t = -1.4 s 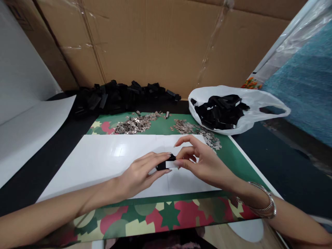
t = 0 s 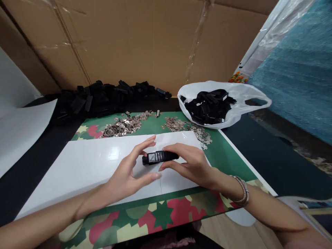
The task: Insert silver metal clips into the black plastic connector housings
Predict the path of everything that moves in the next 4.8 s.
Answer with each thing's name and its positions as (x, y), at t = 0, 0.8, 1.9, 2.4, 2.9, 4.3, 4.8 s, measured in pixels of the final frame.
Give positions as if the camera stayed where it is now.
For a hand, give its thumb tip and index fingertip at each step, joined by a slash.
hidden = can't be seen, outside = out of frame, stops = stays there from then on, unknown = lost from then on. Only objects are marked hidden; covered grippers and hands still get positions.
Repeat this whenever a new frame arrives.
black plastic connector housing: (163, 156) (162, 173) (161, 168) (161, 170) (160, 171) (160, 168) (155, 176)
silver metal clip: hidden hidden hidden hidden (204, 145) (174, 158) (162, 169)
left hand: (158, 172)/(156, 142) (156, 181)/(165, 166) (157, 176)/(164, 161) (157, 179)/(164, 163) (156, 179)/(163, 164) (154, 176)/(163, 161) (165, 170)/(167, 173)
right hand: (160, 167)/(161, 155) (190, 128)/(192, 129) (187, 114)/(185, 112) (205, 148)/(208, 146) (204, 144)/(209, 143) (173, 167)/(172, 155) (166, 177)/(160, 170)

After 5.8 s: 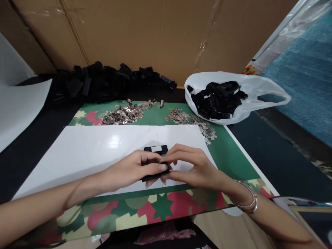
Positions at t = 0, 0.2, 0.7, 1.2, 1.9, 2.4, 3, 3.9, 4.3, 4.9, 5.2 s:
black plastic connector housing: (156, 171) (156, 171) (156, 168) (155, 171) (154, 167) (155, 169) (156, 169) (152, 152) (153, 166) (141, 169) (141, 163)
left hand: (167, 168)/(166, 179) (167, 168)/(166, 179) (167, 165)/(162, 154) (162, 171)/(166, 161) (164, 166)/(165, 159) (165, 170)/(165, 158) (165, 171)/(166, 161) (156, 152)/(161, 149) (150, 160)/(158, 160) (150, 147)/(162, 167) (149, 148)/(165, 164)
right hand: (165, 175)/(162, 166) (166, 175)/(161, 165) (167, 179)/(167, 167) (170, 182)/(168, 172) (169, 179)/(167, 167) (167, 177)/(166, 168) (163, 174)/(169, 169) (172, 149)/(166, 138) (141, 119)/(138, 120) (140, 118)/(138, 117) (142, 113)/(140, 111)

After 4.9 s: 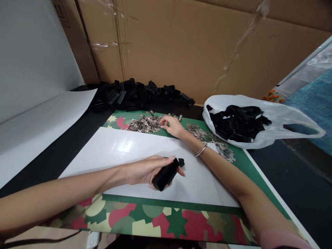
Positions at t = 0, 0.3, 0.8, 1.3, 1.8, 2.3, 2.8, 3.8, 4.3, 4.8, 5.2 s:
silver metal clip: hidden (163, 121) (185, 162) (177, 164) (178, 165) (178, 165) (179, 165) hidden hidden hidden hidden
left hand: (176, 155)/(184, 176) (173, 156)/(186, 174) (175, 155)/(184, 171) (176, 156)/(176, 174) (176, 156)/(174, 175) (176, 157)/(175, 177) (176, 156)/(177, 177) (182, 174)/(183, 187) (182, 176)/(181, 186) (183, 177)/(183, 178) (182, 174)/(183, 164)
right hand: (162, 127)/(160, 126) (165, 123)/(163, 121) (191, 163)/(184, 154) (184, 167)/(176, 161) (186, 168)/(177, 159) (181, 171)/(179, 150) (181, 172)/(177, 160) (179, 182)/(177, 172) (179, 182)/(176, 172) (178, 183)/(175, 174) (180, 184)/(177, 171)

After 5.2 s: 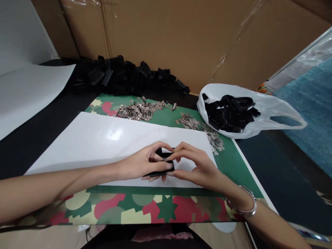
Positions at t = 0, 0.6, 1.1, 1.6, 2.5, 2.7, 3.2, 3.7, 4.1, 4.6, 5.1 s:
black plastic connector housing: (159, 169) (162, 170) (162, 166) (169, 159) (232, 96) hidden hidden hidden hidden hidden hidden
black plastic connector housing with white label: (164, 153) (164, 153) (164, 153) (164, 153) (163, 152) (164, 153) (162, 154) (162, 151) (161, 148) (160, 140) (162, 139)
silver metal clip: hidden hidden hidden hidden hidden hidden hidden hidden hidden (170, 105) (194, 145)
left hand: (174, 164)/(175, 154) (171, 174)/(177, 153) (171, 169)/(173, 152) (174, 171)/(173, 146) (166, 158)/(170, 145) (164, 162)/(169, 149) (160, 163)/(167, 154) (155, 159)/(166, 148) (160, 153)/(164, 142) (159, 136)/(164, 135) (159, 132)/(167, 137)
right hand: (171, 174)/(168, 161) (176, 181)/(178, 171) (176, 171)/(178, 166) (187, 162)/(187, 157) (233, 95)/(235, 95) (214, 83)/(215, 84) unknown

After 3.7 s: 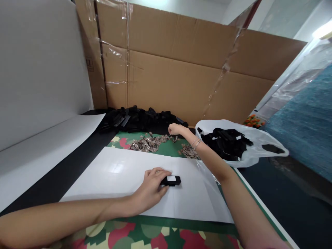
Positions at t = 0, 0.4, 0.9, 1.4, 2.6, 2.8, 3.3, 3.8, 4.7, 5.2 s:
black plastic connector housing with white label: (171, 181) (170, 177) (169, 169) (170, 168) (173, 171) (171, 170) (168, 167) (169, 166) (170, 166) (179, 168)
silver metal clip: hidden hidden (175, 138) (194, 170) (182, 170) (170, 172) hidden hidden hidden hidden
left hand: (164, 187)/(173, 175) (168, 180)/(171, 170) (167, 164)/(171, 163) (167, 160)/(173, 165) (170, 166)/(175, 165) (169, 167)/(176, 165) (169, 165)/(174, 163) (169, 164)/(175, 163) (168, 163)/(175, 164) (168, 164)/(176, 171)
right hand: (169, 135)/(169, 132) (169, 142)/(169, 140) (173, 137)/(174, 138) (197, 171)/(192, 170) (185, 175)/(185, 168) (171, 175)/(172, 170) (169, 173)/(171, 170) (169, 172)/(171, 169) (168, 169)/(170, 165) (177, 172)/(173, 167)

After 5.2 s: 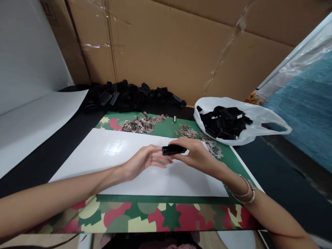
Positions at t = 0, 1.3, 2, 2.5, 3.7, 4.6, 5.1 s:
black plastic connector housing with white label: (174, 149) (171, 158) (164, 148) (167, 152) (172, 162) (165, 168) (165, 169)
silver metal clip: hidden hidden (204, 137) (206, 136) (181, 155) hidden hidden
left hand: (163, 147)/(171, 153) (172, 157)/(175, 164) (164, 142)/(169, 154) (168, 148)/(172, 158) (175, 162)/(177, 158) (176, 163)/(174, 174) (176, 164)/(173, 174)
right hand: (172, 154)/(168, 149) (177, 155)/(173, 142) (205, 137)/(206, 138) (205, 133)/(208, 135) (183, 156)/(182, 155) (174, 172)/(171, 165) (173, 171)/(170, 164)

